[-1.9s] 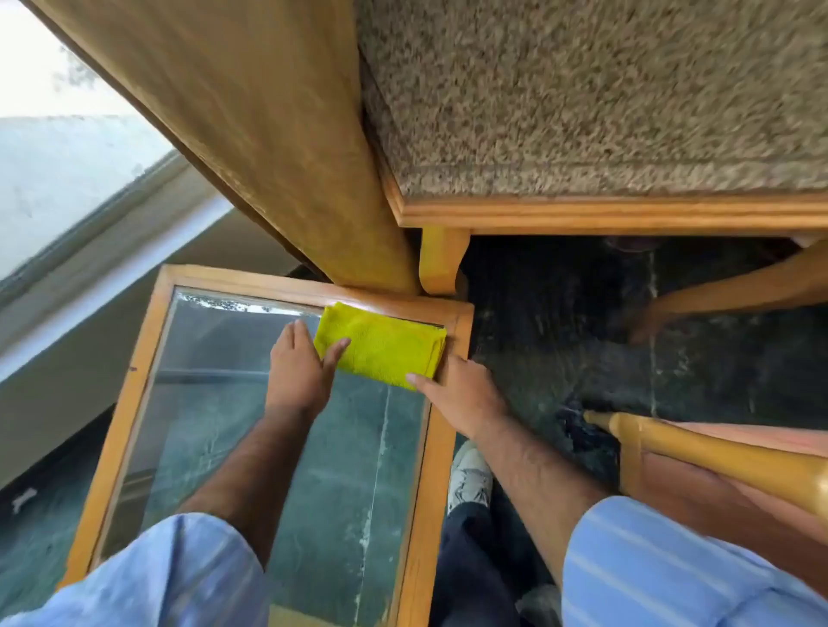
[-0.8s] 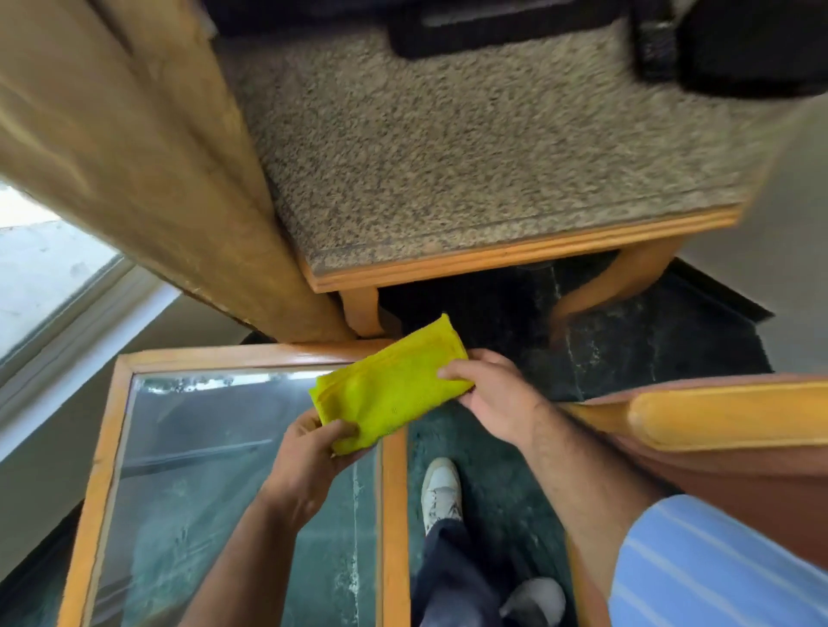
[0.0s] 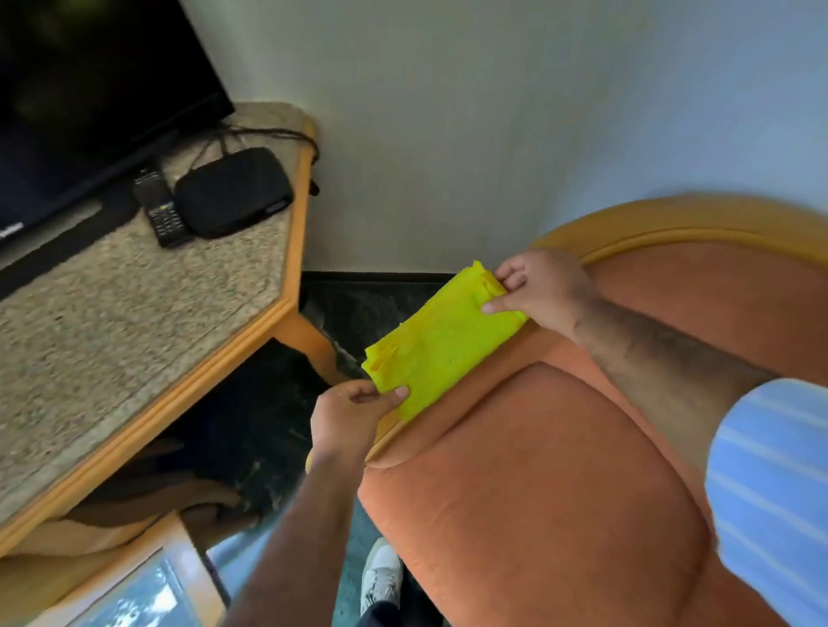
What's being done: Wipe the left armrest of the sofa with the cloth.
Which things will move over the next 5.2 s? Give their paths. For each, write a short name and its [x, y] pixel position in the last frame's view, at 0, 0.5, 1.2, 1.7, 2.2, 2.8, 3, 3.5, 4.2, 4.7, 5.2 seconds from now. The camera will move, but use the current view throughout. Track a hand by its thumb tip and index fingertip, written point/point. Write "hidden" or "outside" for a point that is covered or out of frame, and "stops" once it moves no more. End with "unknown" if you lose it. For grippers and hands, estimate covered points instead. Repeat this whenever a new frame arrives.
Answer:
folded yellow cloth: [444, 341] [436, 347] [430, 348] [446, 333] [388, 391] [444, 333] [402, 377] [417, 367] [414, 368] [359, 416] [418, 361]
left hand: [407, 387]/[393, 389] [408, 386]/[372, 357] [453, 390]/[450, 339] [470, 374]/[467, 325] [401, 434]/[408, 386] [468, 373]/[459, 322] [418, 429]/[419, 378] [446, 412]/[440, 359] [448, 412]/[441, 361] [383, 462]/[382, 410] [455, 412]/[441, 349]
right hand: [482, 317]/[492, 292] [468, 317]/[481, 272] [496, 271]/[516, 225] [499, 267]/[515, 227] stops

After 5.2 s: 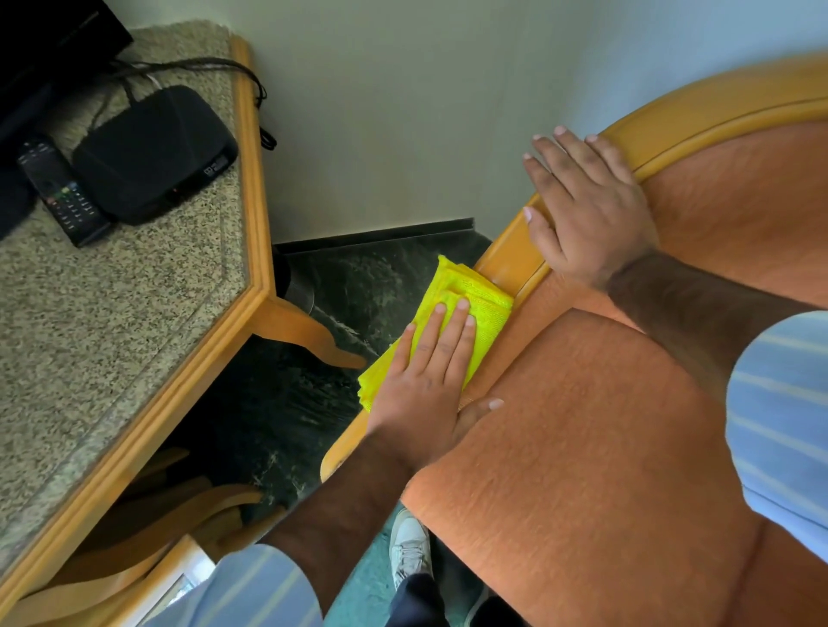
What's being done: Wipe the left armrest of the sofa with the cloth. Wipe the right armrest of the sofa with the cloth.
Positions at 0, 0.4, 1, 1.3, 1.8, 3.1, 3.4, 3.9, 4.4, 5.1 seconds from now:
folded yellow cloth: [435, 337] [435, 351] [585, 318] outside outside outside outside outside outside outside
left hand: [492, 395]/[461, 320] [406, 360]/[376, 339] [567, 377]/[544, 365] outside/[827, 475] outside outside outside outside outside outside
right hand: [533, 200]/[539, 151] [489, 273]/[520, 282] [660, 253]/[660, 235] outside outside outside outside outside outside outside

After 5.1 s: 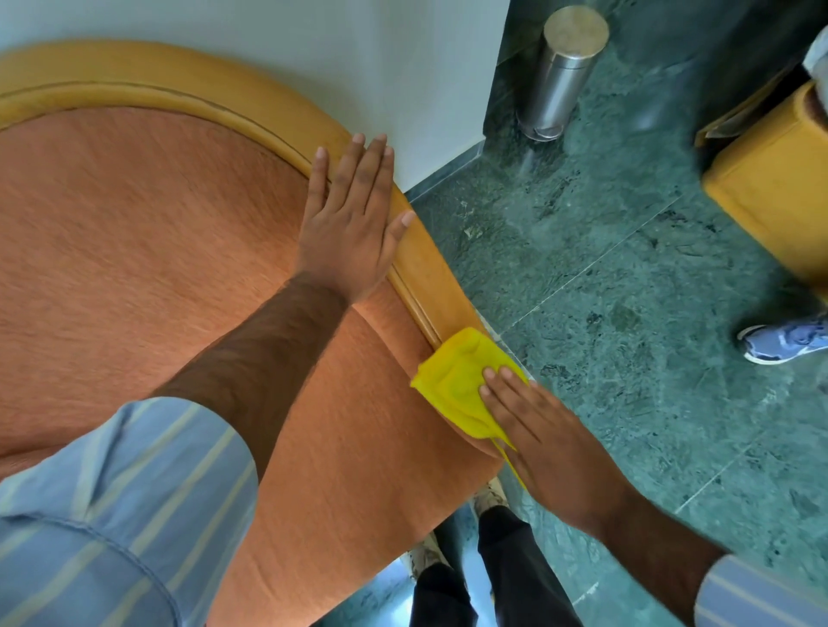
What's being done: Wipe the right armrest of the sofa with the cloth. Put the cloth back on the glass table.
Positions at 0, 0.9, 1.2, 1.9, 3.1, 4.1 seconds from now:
folded yellow cloth: [489, 402] [488, 389] [490, 389] [478, 359] outside outside
left hand: [404, 205]/[378, 145] [404, 207]/[377, 146] [408, 207]/[380, 149] [457, 317]/[397, 308] outside outside
right hand: [501, 439]/[485, 386] [501, 429]/[495, 376] [490, 420]/[487, 369] [527, 365]/[537, 339] outside outside

